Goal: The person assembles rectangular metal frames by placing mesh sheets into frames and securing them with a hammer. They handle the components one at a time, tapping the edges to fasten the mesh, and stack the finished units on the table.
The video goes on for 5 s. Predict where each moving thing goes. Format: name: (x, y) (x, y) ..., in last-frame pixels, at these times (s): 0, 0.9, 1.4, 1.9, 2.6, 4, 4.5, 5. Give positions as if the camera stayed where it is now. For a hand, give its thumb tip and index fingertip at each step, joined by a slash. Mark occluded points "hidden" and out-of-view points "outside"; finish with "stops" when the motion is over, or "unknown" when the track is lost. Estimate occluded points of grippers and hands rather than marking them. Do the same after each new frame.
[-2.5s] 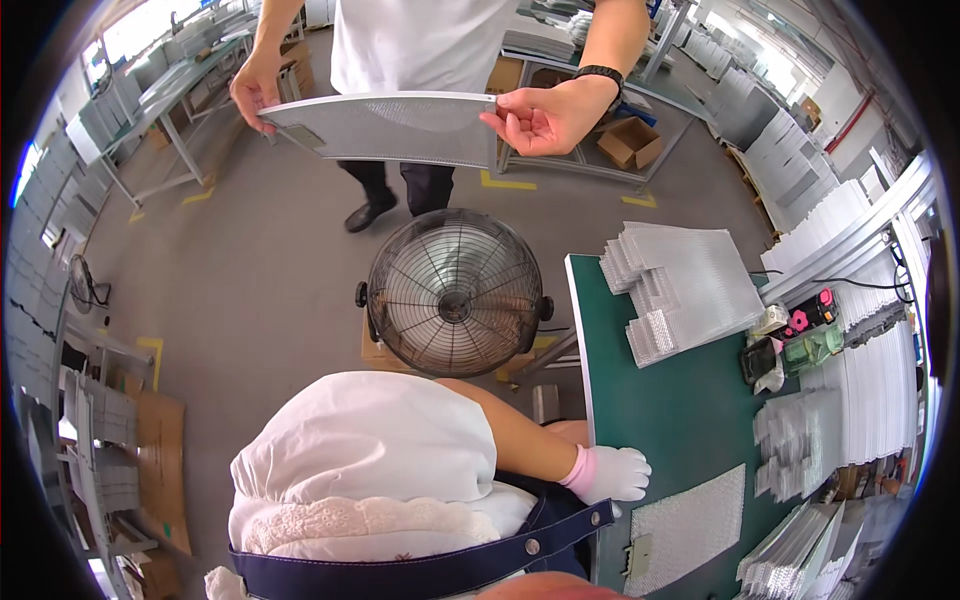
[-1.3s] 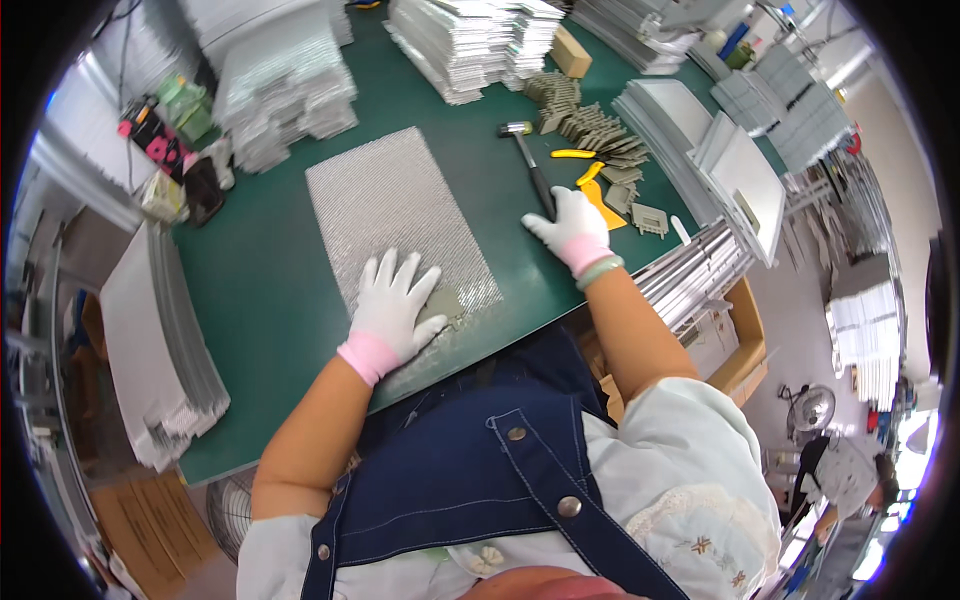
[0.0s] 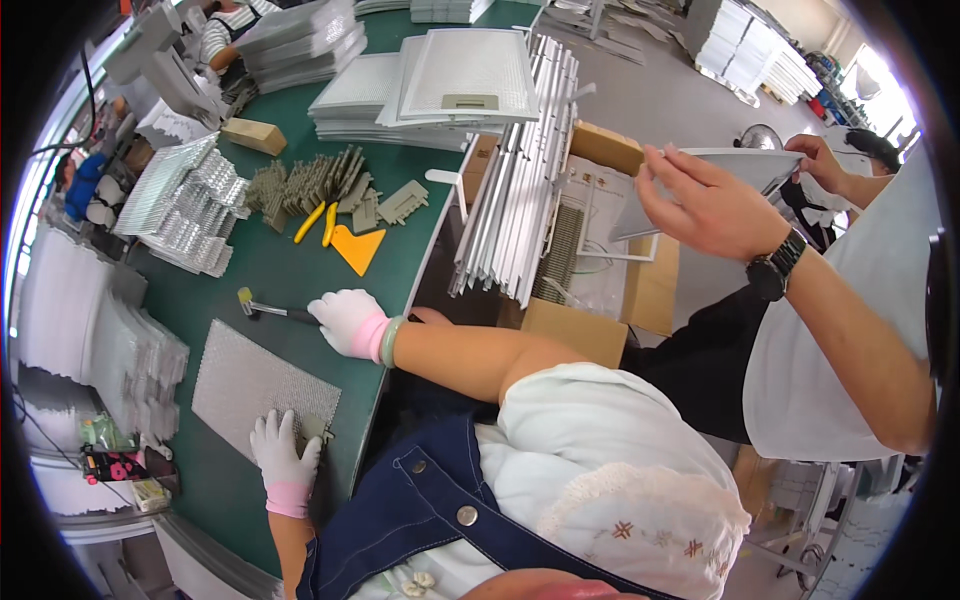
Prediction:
single framed mesh panel: (717, 183) (645, 149) (636, 156) (616, 153) (606, 142) (584, 121) (576, 109) (650, 8)
left hand: (309, 444)/(284, 414) (526, 156)/(542, 114) (563, 159)/(559, 154) (550, 165)/(554, 147) (548, 167)/(549, 147) (533, 161)/(528, 149) (533, 151)/(531, 142) (420, 300)/(420, 241)
right hand: (325, 328)/(323, 317) (529, 215)/(536, 185) (543, 210)/(552, 158) (551, 182)/(585, 122) (549, 184)/(564, 135) (530, 168)/(539, 116) (526, 160)/(530, 109) (427, 261)/(407, 221)

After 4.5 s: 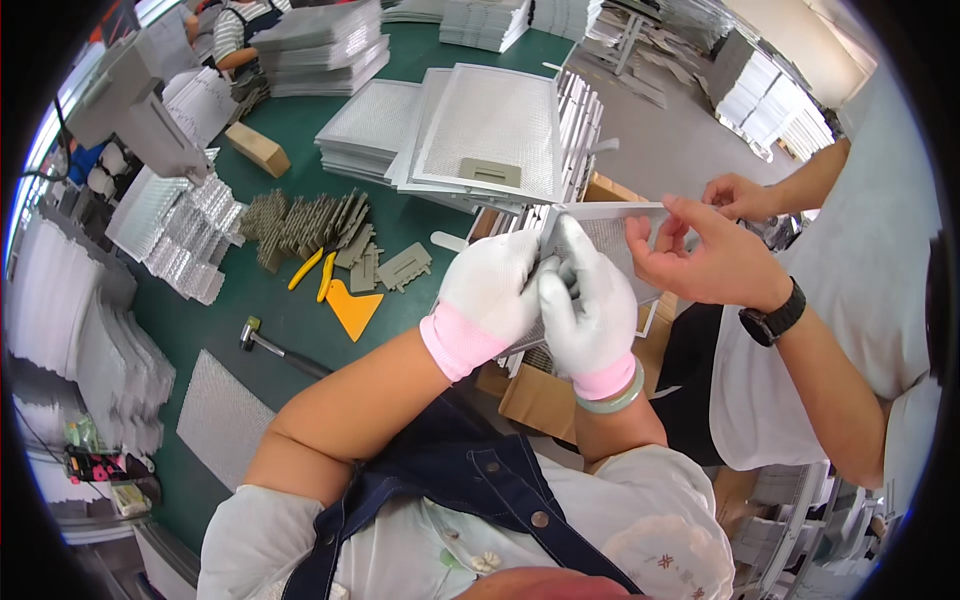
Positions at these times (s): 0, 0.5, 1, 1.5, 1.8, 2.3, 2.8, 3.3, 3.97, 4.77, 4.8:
single framed mesh panel: (612, 252) (698, 178) stops
left hand: (552, 269)/(552, 253) (415, 399)/(421, 342) (291, 465)/(275, 443) (288, 463)/(275, 441) (288, 463)/(273, 442) (293, 455)/(281, 434) (287, 466)/(274, 443) stops
right hand: (544, 281)/(560, 225) (426, 368)/(410, 330) (335, 451)/(309, 419) (340, 444)/(316, 416) (332, 446)/(307, 420) outside (346, 405)/(334, 378) (347, 401)/(335, 377) (348, 393)/(329, 362) (671, 102)/(751, 111) (678, 106)/(759, 114)

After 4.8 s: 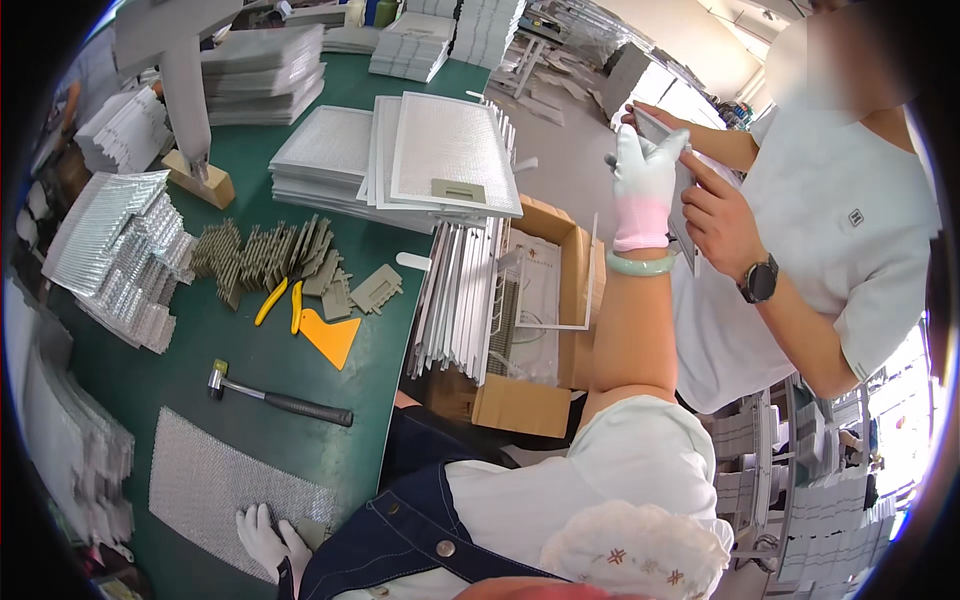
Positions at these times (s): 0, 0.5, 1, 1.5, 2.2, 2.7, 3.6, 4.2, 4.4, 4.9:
right hand: (620, 128)/(676, 128) (604, 138)/(666, 130) (616, 145)/(681, 145) (365, 449)/(336, 428) stops

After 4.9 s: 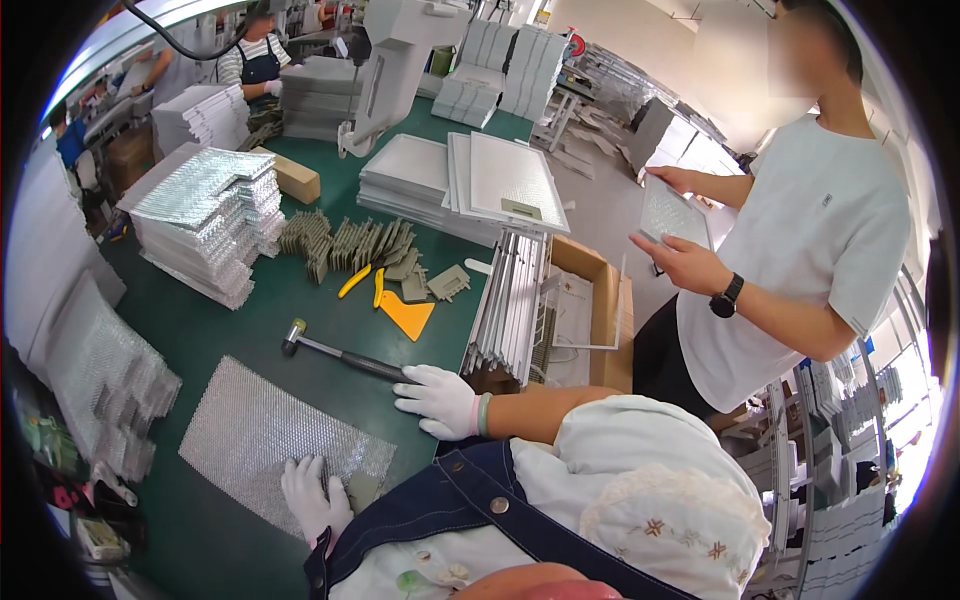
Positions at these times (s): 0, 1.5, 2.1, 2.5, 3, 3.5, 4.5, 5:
left hand: (332, 483)/(315, 461) (329, 485)/(313, 463) (330, 485)/(313, 462) (331, 484)/(314, 463) (328, 483)/(312, 462) (328, 483)/(312, 462) (328, 491)/(300, 481) (437, 199)/(413, 203)

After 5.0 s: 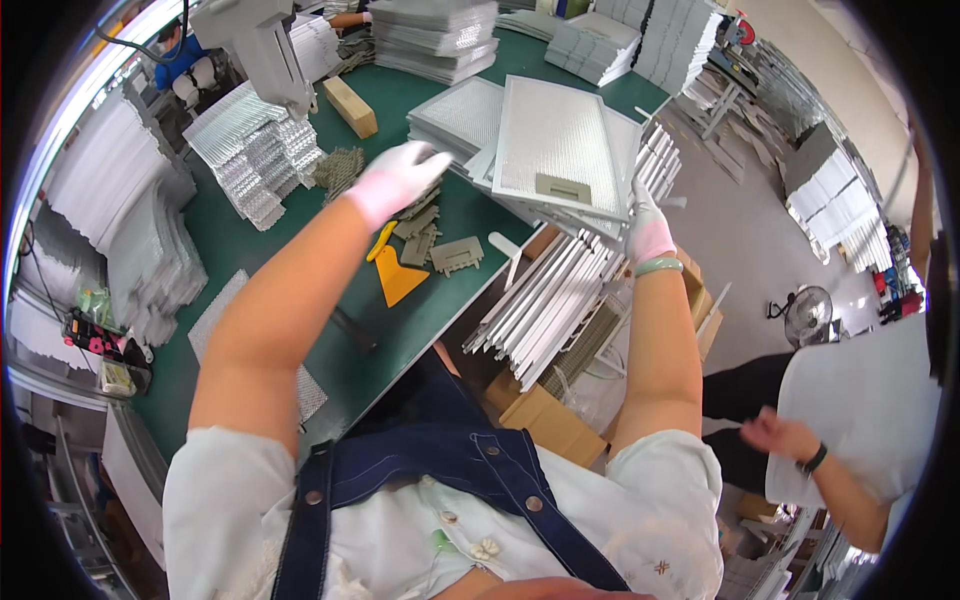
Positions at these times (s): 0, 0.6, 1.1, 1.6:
bunch of framed mesh panels: (561, 147) (562, 130) (411, 193) (325, 257)
left hand: (446, 158)/(433, 157) (515, 168)/(517, 173) (330, 299)/(313, 236) (244, 319)/(212, 252)
right hand: (634, 179)/(617, 184) (613, 221)/(615, 197) (465, 310)/(476, 255) (372, 294)/(399, 196)

